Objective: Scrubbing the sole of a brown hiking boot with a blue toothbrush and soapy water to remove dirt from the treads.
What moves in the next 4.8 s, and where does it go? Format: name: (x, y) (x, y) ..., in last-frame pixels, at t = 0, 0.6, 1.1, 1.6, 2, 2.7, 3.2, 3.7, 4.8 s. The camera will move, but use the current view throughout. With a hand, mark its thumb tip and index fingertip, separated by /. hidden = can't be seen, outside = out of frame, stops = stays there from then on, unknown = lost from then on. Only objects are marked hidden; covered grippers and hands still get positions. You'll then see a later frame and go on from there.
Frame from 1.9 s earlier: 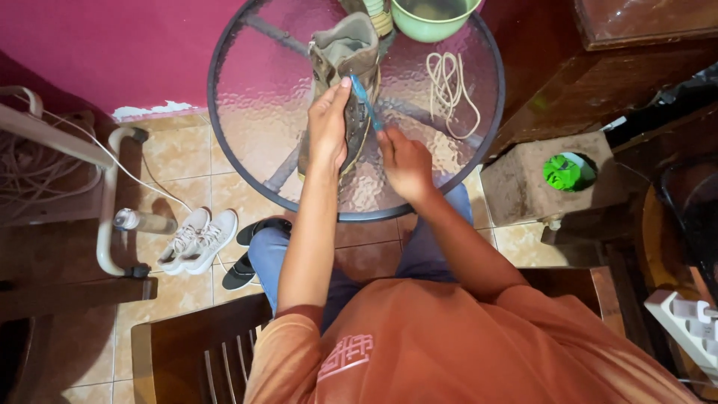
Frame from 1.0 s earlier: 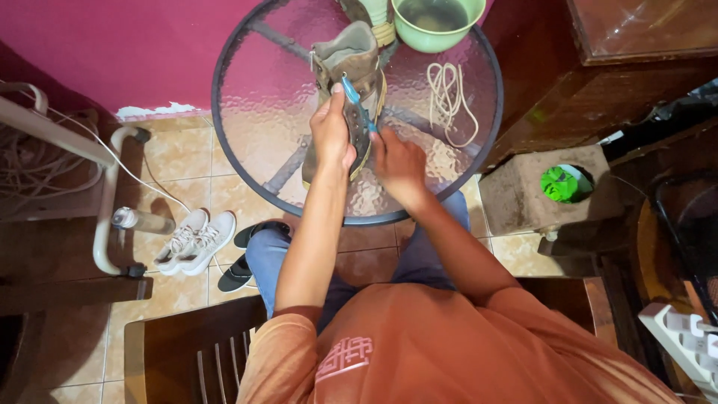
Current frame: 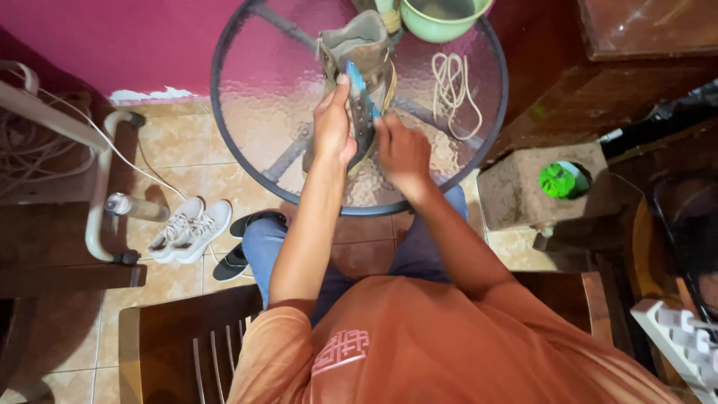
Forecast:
blue toothbrush: (369, 102) (362, 125) (377, 101) (368, 106) (371, 113) outside (484, 1) (473, 26) (388, 109)
left hand: (345, 78)/(357, 80) (336, 70)/(345, 74) (358, 99)/(357, 76) (368, 108)/(355, 68) (368, 108)/(355, 71) (361, 104)/(351, 73) (376, 101)/(378, 73) (355, 90)/(351, 75) (356, 99)/(351, 71)
right hand: (379, 123)/(385, 134) (372, 148)/(380, 156) (382, 122)/(392, 137) (376, 127)/(384, 138) (379, 135)/(386, 146) (470, 1)/(473, 18) (489, 2)/(501, 6) (478, 30)/(484, 31) (405, 122)/(401, 112)

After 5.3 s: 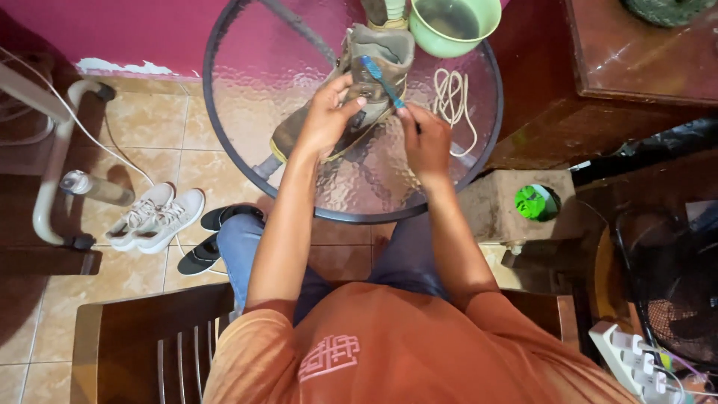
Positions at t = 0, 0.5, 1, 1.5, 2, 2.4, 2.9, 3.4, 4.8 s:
blue toothbrush: (389, 91) (386, 108) (395, 94) (381, 103) (409, 86) (395, 106) (394, 95) (398, 91) (430, 100)
left hand: (370, 98)/(367, 73) (369, 101)/(358, 69) (368, 100)/(357, 70) (363, 101)/(354, 72) (372, 102)/(364, 76) (370, 78)/(376, 68) (365, 79)/(366, 68) (368, 84)/(364, 65) (367, 94)/(364, 71)
right hand: (400, 110)/(398, 105) (401, 126)/(401, 125) (405, 113)/(401, 112) (393, 124)/(395, 132) (413, 108)/(412, 108) (406, 129)/(402, 126) (398, 117)/(395, 119) (411, 105)/(411, 101) (446, 118)/(443, 113)

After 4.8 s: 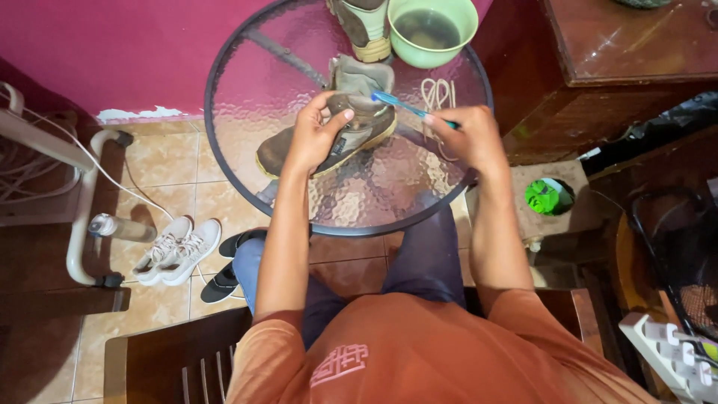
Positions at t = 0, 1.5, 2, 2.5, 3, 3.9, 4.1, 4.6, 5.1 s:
unlaced brown hiking boot: (339, 125) (335, 122) (336, 121) (338, 123) (338, 123) (316, 126) stops
blue toothbrush: (412, 109) (380, 135) (386, 138) (383, 118) (396, 109) (382, 113) (357, 118) (373, 126) (376, 123)
left hand: (351, 112)/(345, 91) (332, 96)/(346, 95) (333, 97)/(335, 92) (335, 96)/(349, 91) (332, 93)/(346, 93) (312, 105)/(325, 116) (309, 106)/(316, 120) (310, 105)/(322, 122) (311, 106)/(328, 124)
right hand: (429, 124)/(426, 119) (394, 143)/(402, 158) (403, 148)/(402, 151) (394, 130)/(391, 130) (406, 128)/(401, 132) (398, 118)/(399, 119) (371, 131)/(373, 131) (388, 128)/(400, 133) (389, 128)/(394, 123)

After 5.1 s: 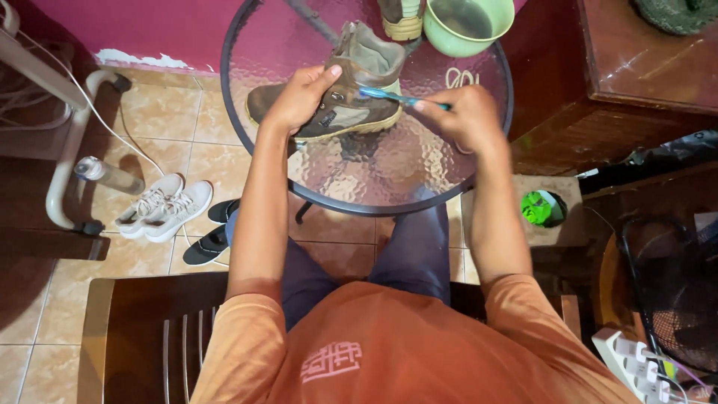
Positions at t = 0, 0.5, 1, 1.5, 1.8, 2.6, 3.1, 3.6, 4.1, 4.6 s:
blue toothbrush: (402, 99) (369, 107) (368, 130) (383, 119) (391, 115) (382, 108) (364, 114) (385, 101) (367, 118) (382, 117)
left hand: (340, 68)/(354, 92) (336, 67)/(345, 82) (338, 67)/(353, 77) (341, 72)/(353, 88) (343, 75)/(350, 89) (355, 80)/(356, 80) (350, 73)/(358, 72) (346, 71)/(354, 79) stops
right hand: (415, 106)/(419, 103) (379, 124)/(380, 130) (381, 147)/(384, 155) (395, 128)/(395, 127) (408, 125)/(411, 127) (395, 112)/(401, 109) (377, 119)/(384, 117) (396, 106)/(405, 110) (379, 123)/(399, 132) (395, 120)/(400, 121)

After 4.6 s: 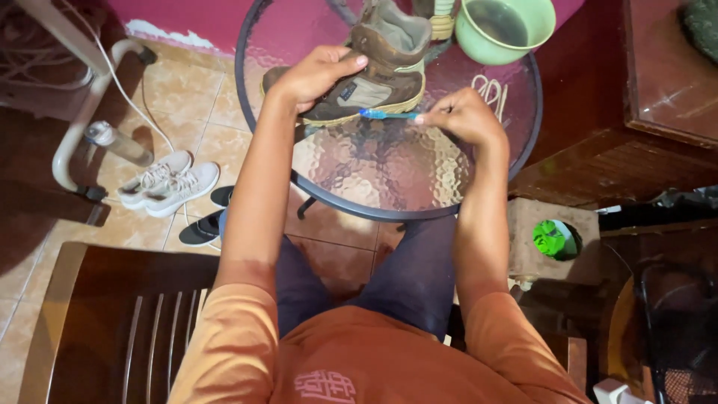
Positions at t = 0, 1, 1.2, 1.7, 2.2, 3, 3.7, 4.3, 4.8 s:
unlaced brown hiking boot: (358, 75) (359, 75) (360, 75) (361, 73) (359, 71) (361, 71) (361, 65) (358, 61) (355, 67)
blue toothbrush: (402, 116) (413, 102) (395, 109) (399, 88) (403, 101) (393, 99) (395, 84) (388, 111) (375, 110)
left hand: (365, 62)/(371, 72) (364, 61)/(367, 70) (369, 59)/(375, 71) (369, 56)/(374, 69) (365, 53)/(372, 64) (371, 56)/(378, 69) (375, 91)/(359, 39) (348, 55)/(356, 54) (355, 63)/(362, 63)
right hand: (415, 121)/(420, 123) (424, 107)/(432, 110) (408, 114)/(410, 121) (411, 98)/(411, 107) (417, 109)/(421, 120) (405, 103)/(409, 104) (409, 93)/(415, 107) (398, 135)/(398, 153) (373, 139)/(376, 110)

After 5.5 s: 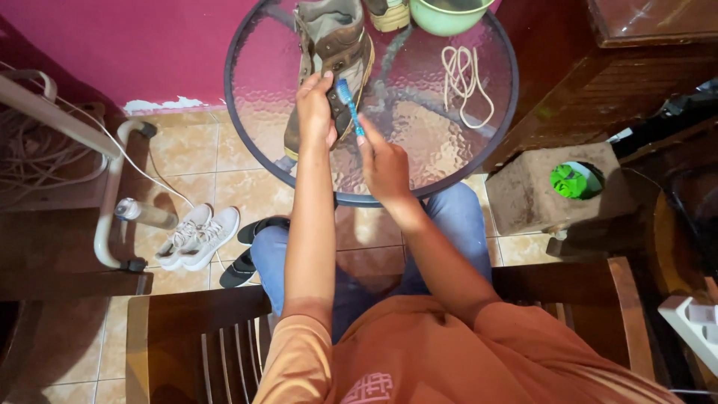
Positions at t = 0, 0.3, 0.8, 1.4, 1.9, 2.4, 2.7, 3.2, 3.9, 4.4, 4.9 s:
unlaced brown hiking boot: (333, 76) (334, 76) (335, 76) (334, 72) (334, 75) (336, 75) (340, 75) (340, 81) (339, 77) (344, 71) (359, 101)
blue toothbrush: (355, 116) (356, 108) (354, 112) (350, 115) (365, 99) (396, 109) (385, 112) (362, 110) (359, 107) (352, 130) (426, 112)
left hand: (332, 71)/(331, 66) (331, 71)/(336, 66) (329, 69)/(334, 67) (331, 68)/(334, 68) (330, 70)/(340, 65) (359, 90)/(331, 59) (346, 87)/(334, 59) (339, 96)/(332, 64) (331, 89)/(324, 62) (347, 64)/(350, 66) (380, 105)/(358, 81)
right hand: (364, 139)/(360, 113) (365, 137)/(356, 108) (363, 146)/(353, 116) (358, 151)/(351, 119) (367, 126)/(365, 99) (398, 131)/(403, 106) (389, 134)/(390, 109) (368, 135)/(362, 108) (363, 133)/(358, 104) (363, 157)/(355, 132) (424, 147)/(430, 115)

